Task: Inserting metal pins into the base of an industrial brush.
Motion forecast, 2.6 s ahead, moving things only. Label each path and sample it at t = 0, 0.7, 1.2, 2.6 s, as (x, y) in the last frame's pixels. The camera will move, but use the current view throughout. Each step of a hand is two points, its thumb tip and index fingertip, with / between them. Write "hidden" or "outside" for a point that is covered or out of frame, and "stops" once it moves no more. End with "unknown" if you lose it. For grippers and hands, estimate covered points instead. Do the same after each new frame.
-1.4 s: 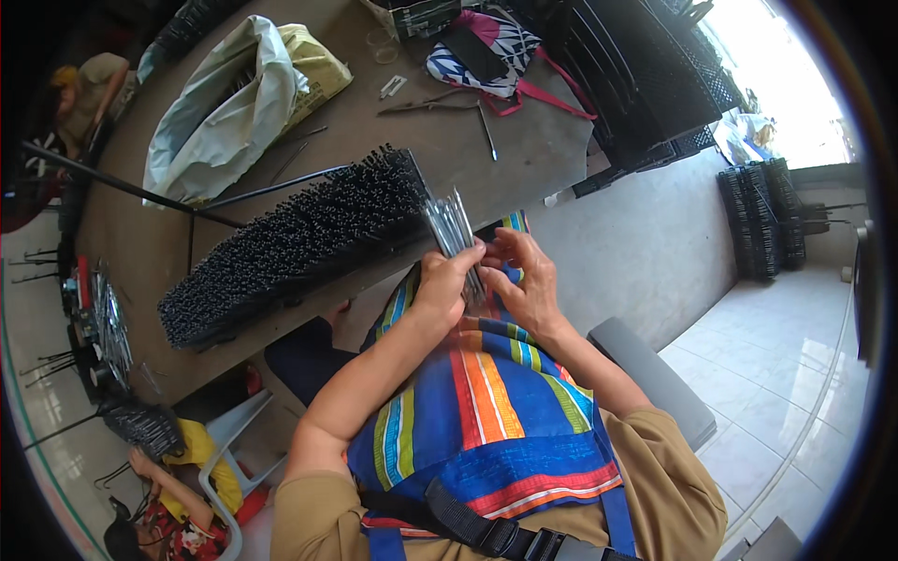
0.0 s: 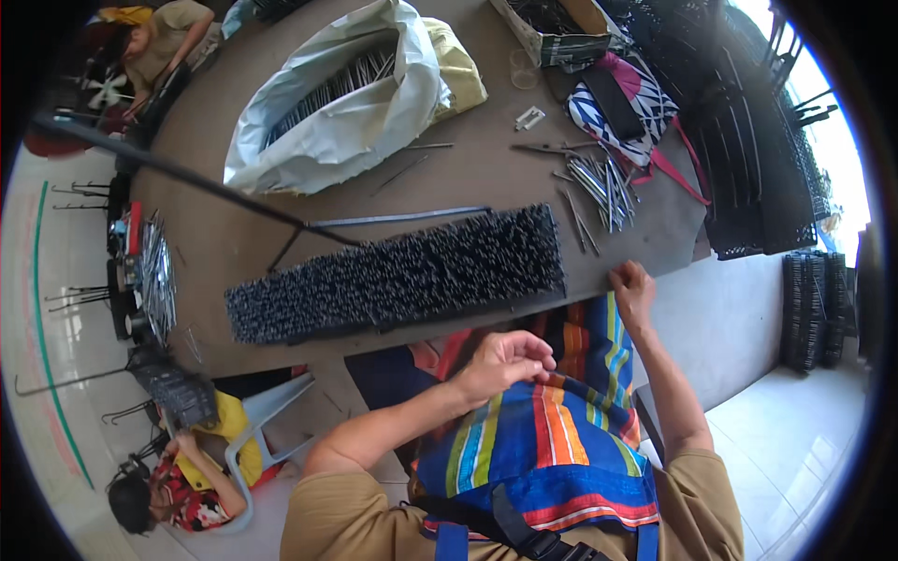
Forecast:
left hand: (537, 364)/(548, 352) (241, 534)/(253, 528) (251, 560)/(261, 542) unknown
right hand: (613, 276)/(618, 275) (628, 318)/(627, 309) (666, 301)/(663, 275) unknown

